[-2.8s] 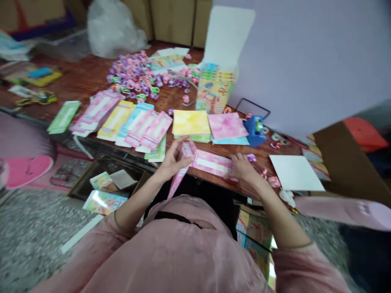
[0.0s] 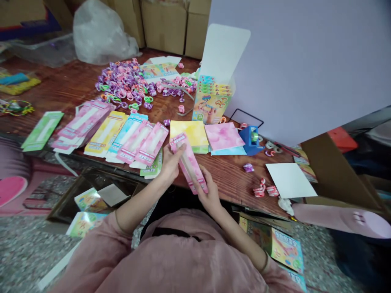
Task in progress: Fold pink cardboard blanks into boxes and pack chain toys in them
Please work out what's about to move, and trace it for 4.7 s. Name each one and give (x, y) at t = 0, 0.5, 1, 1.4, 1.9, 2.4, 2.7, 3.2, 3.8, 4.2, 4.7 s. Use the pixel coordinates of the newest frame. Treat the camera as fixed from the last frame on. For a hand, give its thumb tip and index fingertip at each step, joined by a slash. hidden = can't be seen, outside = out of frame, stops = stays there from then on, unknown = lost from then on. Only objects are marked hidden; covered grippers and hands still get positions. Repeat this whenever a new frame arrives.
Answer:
pink window box blank: (189, 164) (195, 171) (197, 165) (171, 137) stops
pink cardboard insert sheet: (224, 136) (224, 136) (224, 136) (224, 136) (224, 136) (223, 134) (226, 134) (219, 176) (217, 175) (221, 167) (220, 168)
left hand: (189, 143)/(178, 143) (195, 147)/(190, 151) (193, 154)/(187, 151) (180, 122)/(174, 122) (203, 140)/(203, 134) (217, 147)/(217, 144) (217, 140)/(219, 140) (195, 188)/(202, 188) (201, 182)/(206, 179) (206, 167)/(207, 167) (206, 168)/(207, 168)
right hand: (194, 180)/(196, 165) (205, 194)/(199, 183) (216, 182)/(209, 167) (225, 149)/(221, 141) (226, 147)/(222, 145) (231, 143)/(222, 145) (233, 141)/(227, 139) (225, 194)/(215, 186) (228, 188)/(216, 180) (226, 174)/(220, 170) (226, 173)/(224, 172)

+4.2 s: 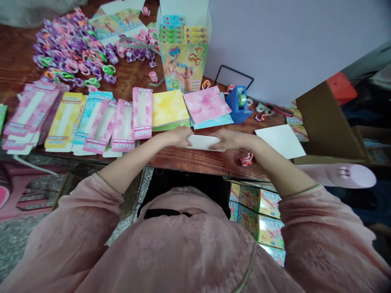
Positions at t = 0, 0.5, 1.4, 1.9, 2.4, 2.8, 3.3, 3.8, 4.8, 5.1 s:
pink cardboard insert sheet: (203, 142) (203, 143) (200, 147) (201, 148) (201, 151) (201, 150) (202, 148) (203, 147) (202, 152) (203, 153)
left hand: (188, 145)/(190, 144) (188, 146)/(190, 145) (183, 152)/(190, 153) (183, 153)/(189, 153) (197, 164)/(192, 157) (197, 162)/(194, 154) (189, 156)/(193, 153) (189, 147)/(191, 146) (186, 159)/(190, 159) (187, 162)/(190, 163)
right hand: (211, 148)/(205, 146) (211, 148)/(209, 147) (210, 162)/(207, 161) (210, 161)/(208, 161) (213, 168)/(205, 163) (212, 164)/(205, 159) (217, 158)/(208, 156) (211, 150)/(210, 148) (215, 162)/(211, 162) (214, 164)/(208, 164)

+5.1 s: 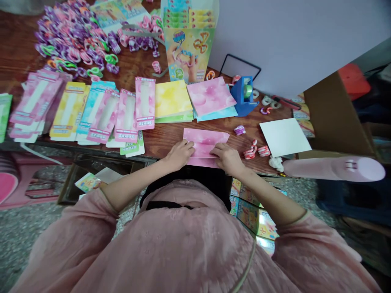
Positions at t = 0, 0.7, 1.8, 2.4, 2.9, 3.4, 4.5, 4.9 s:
left hand: (189, 154)/(192, 155) (193, 148)/(195, 146) (191, 146)/(199, 143) (200, 151)/(197, 148) (199, 154)/(197, 149) (198, 159)/(195, 152) (195, 165)/(196, 155) (195, 139)/(196, 139)
right hand: (216, 157)/(210, 156) (212, 150)/(211, 148) (217, 149)/(204, 142) (208, 153)/(202, 146) (208, 156)/(202, 149) (210, 142)/(207, 129) (212, 144)/(211, 138) (212, 144)/(212, 143)

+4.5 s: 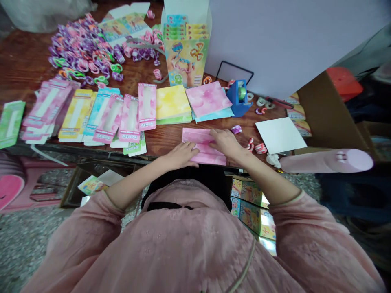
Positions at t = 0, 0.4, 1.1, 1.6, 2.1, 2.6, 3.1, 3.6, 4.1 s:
left hand: (195, 163)/(196, 154) (194, 139)/(196, 139) (196, 150)/(192, 153) (196, 145)/(190, 148) (196, 142)/(190, 147) (195, 141)/(195, 142) (196, 149)/(193, 146) (196, 146)/(193, 149) (194, 161)/(193, 141)
right hand: (211, 143)/(210, 137) (211, 143)/(211, 142) (212, 153)/(210, 153) (211, 144)/(210, 146) (212, 145)/(210, 146) (205, 147)/(203, 135) (206, 149)/(204, 141) (212, 152)/(208, 153) (215, 143)/(213, 140)

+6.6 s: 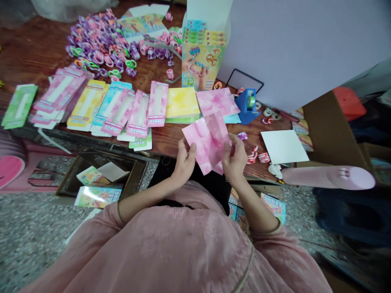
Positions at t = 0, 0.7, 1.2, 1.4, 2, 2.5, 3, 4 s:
pink window box blank: (158, 103) (158, 103) (158, 103) (158, 103) (158, 103) (158, 103) (159, 103) (188, 131)
pink cardboard insert sheet: (206, 142) (204, 147) (201, 150) (195, 143) (192, 141) (206, 141) (207, 142) (218, 142)
left hand: (194, 144)/(189, 133) (210, 147)/(208, 147) (218, 144)/(213, 147) (209, 131)/(206, 141) (207, 132)/(202, 142) (149, 106)/(160, 100) (158, 115)/(170, 108) (184, 145)/(188, 119)
right hand: (228, 144)/(226, 135) (217, 148)/(211, 156) (208, 152)/(199, 157) (198, 161)/(199, 141) (202, 154)/(211, 133) (215, 152)/(213, 130) (215, 155)/(212, 136) (237, 142)/(227, 134)

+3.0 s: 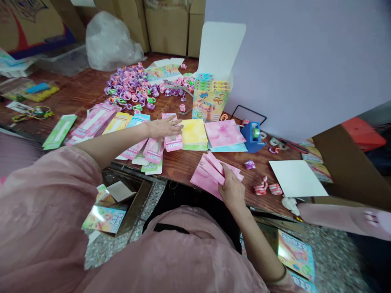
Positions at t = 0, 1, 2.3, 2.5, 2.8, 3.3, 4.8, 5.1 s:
pink window box blank: (172, 133) (198, 161) (205, 183) (207, 186) (210, 188) (210, 192) (204, 227) (210, 231)
pink cardboard insert sheet: (215, 169) (226, 171) (202, 182) (202, 184) (205, 186) (205, 191) hidden hidden
purple and white chain toy: (249, 164) (249, 164) (249, 164) (249, 164) (249, 164) (249, 164) (216, 179) (214, 181)
left hand: (170, 142)/(181, 136) (194, 173)/(198, 150) (184, 188)/(190, 168) (186, 193)/(190, 170) (190, 197)/(193, 173) (193, 197)/(203, 174) (226, 187)/(217, 173) (226, 194)/(220, 173)
right hand: (223, 183)/(219, 164) (245, 174)/(234, 164) (217, 191)/(221, 194) (214, 195)/(222, 197) (218, 190)/(219, 192) (212, 193)/(215, 196) (231, 179)/(228, 170) (221, 181)/(219, 174)

